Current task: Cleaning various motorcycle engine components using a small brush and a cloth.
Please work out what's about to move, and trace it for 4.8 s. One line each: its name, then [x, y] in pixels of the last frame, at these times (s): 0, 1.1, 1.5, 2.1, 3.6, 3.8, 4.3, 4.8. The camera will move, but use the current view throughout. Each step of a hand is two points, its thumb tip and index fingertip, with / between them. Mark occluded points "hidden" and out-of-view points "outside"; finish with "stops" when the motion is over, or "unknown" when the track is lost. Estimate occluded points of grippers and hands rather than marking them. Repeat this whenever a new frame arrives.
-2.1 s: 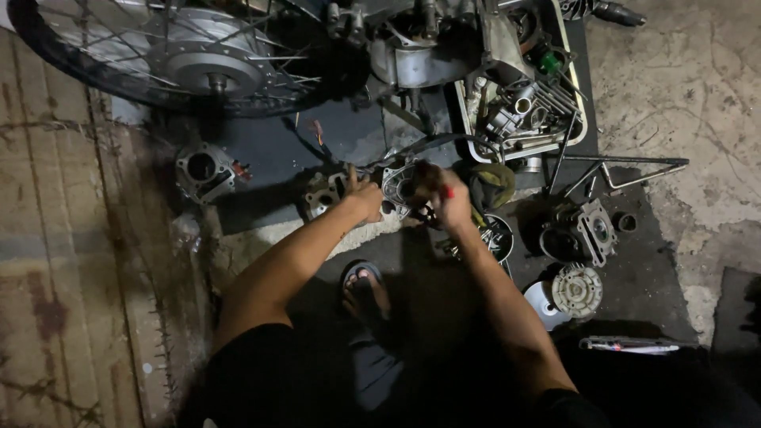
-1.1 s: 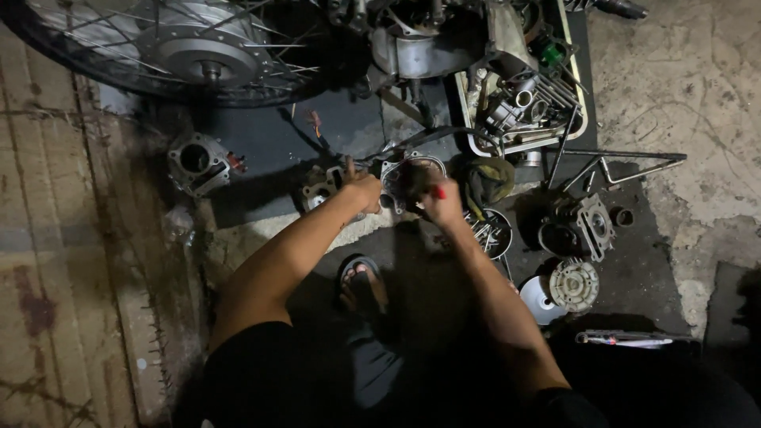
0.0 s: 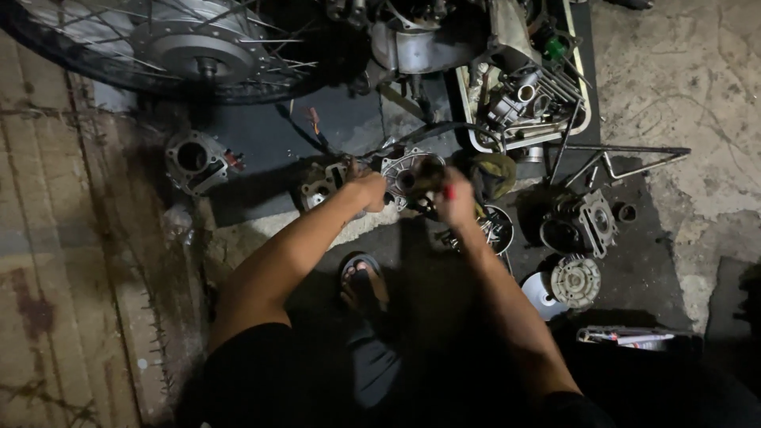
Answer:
small brush with red-tipped wooden handle: [440, 184] [492, 85] [472, 94] [447, 102] [434, 97] [434, 98] [447, 106] [474, 76]
left hand: [384, 207]/[374, 197] [385, 201]/[382, 197] [397, 203]/[391, 189] [399, 200]/[392, 187] [398, 195]/[391, 183] [398, 195]/[389, 183] [402, 195]/[392, 183] [402, 190]/[395, 179]
right hand: [435, 197]/[435, 178] [476, 77]/[487, 62] [454, 87]/[460, 72] [434, 103]/[437, 83] [430, 96]/[426, 85] [426, 94]/[424, 74] [443, 105]/[431, 90] [456, 79]/[447, 79]

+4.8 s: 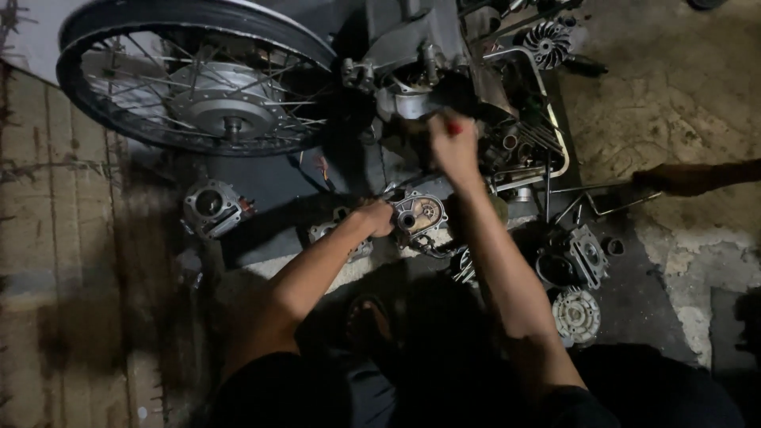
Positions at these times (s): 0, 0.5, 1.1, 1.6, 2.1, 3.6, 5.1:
small brush with red-tipped wooden handle: [449, 120] [447, 114] [434, 138] [440, 128] [446, 127] [435, 147] [409, 136]
left hand: [392, 225]/[384, 216] [389, 224]/[381, 214] [378, 201]/[375, 193] [377, 198]/[373, 192] [371, 150]/[363, 151] [368, 126]/[365, 126] [372, 133]/[364, 139]
right hand: [434, 122]/[427, 123] [439, 110]/[430, 116] [429, 134]/[426, 130] [440, 127]/[431, 129] [449, 125]/[443, 116] [434, 148]/[424, 142] [401, 143]/[401, 125]

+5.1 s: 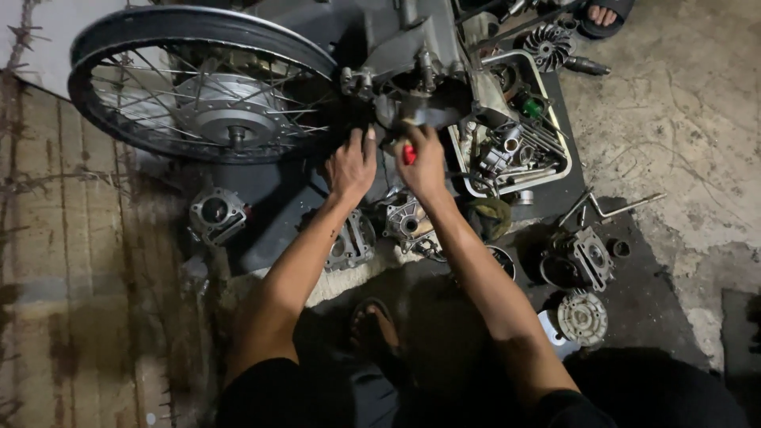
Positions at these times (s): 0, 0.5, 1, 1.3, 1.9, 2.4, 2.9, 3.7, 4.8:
small brush with red-tipped wooden handle: [409, 138] [424, 140] [429, 141] [417, 144] [437, 132] [444, 131] [445, 132] [416, 134] [422, 125]
right hand: [401, 145]/[401, 127] [413, 151]/[418, 125] [416, 151]/[426, 131] [408, 149]/[405, 128] [426, 134]/[426, 111] [433, 131]/[438, 112] [434, 133]/[440, 111] [403, 138]/[407, 107] [410, 128]/[407, 102]

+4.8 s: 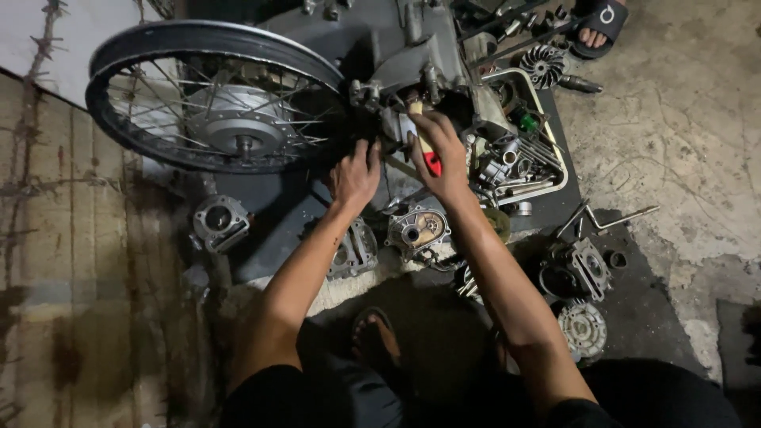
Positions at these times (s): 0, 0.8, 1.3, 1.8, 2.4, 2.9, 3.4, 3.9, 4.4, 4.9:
small brush with red-tipped wooden handle: [422, 134] [421, 141] [423, 138] [422, 145] [436, 145] [432, 144] [444, 152] [450, 152] [443, 150] [439, 141]
right hand: [411, 137]/[408, 112] [411, 139]/[408, 115] [411, 138]/[410, 112] [417, 150]/[414, 131] [430, 155]/[434, 130] [427, 160]/[430, 132] [437, 153]/[434, 143] [440, 156]/[445, 135] [433, 151]/[432, 133] [430, 151]/[428, 133]

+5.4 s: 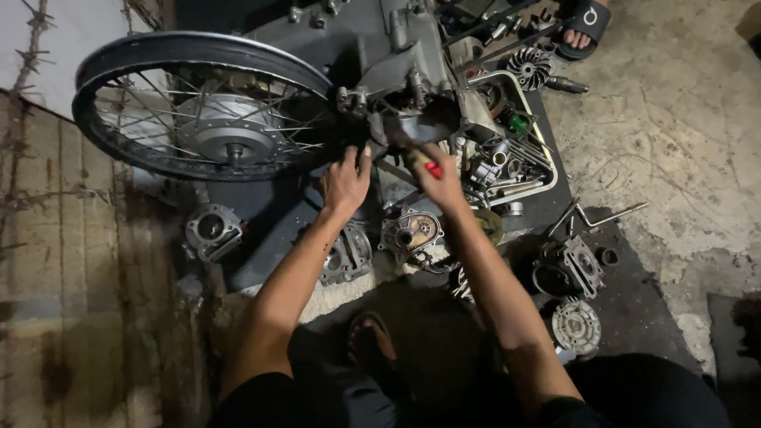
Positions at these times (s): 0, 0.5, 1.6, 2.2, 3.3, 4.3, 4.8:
right hand: [411, 162]/[412, 150] [408, 158]/[406, 146] [415, 158]/[415, 143] [417, 156]/[419, 139] [399, 160]/[400, 142] stops

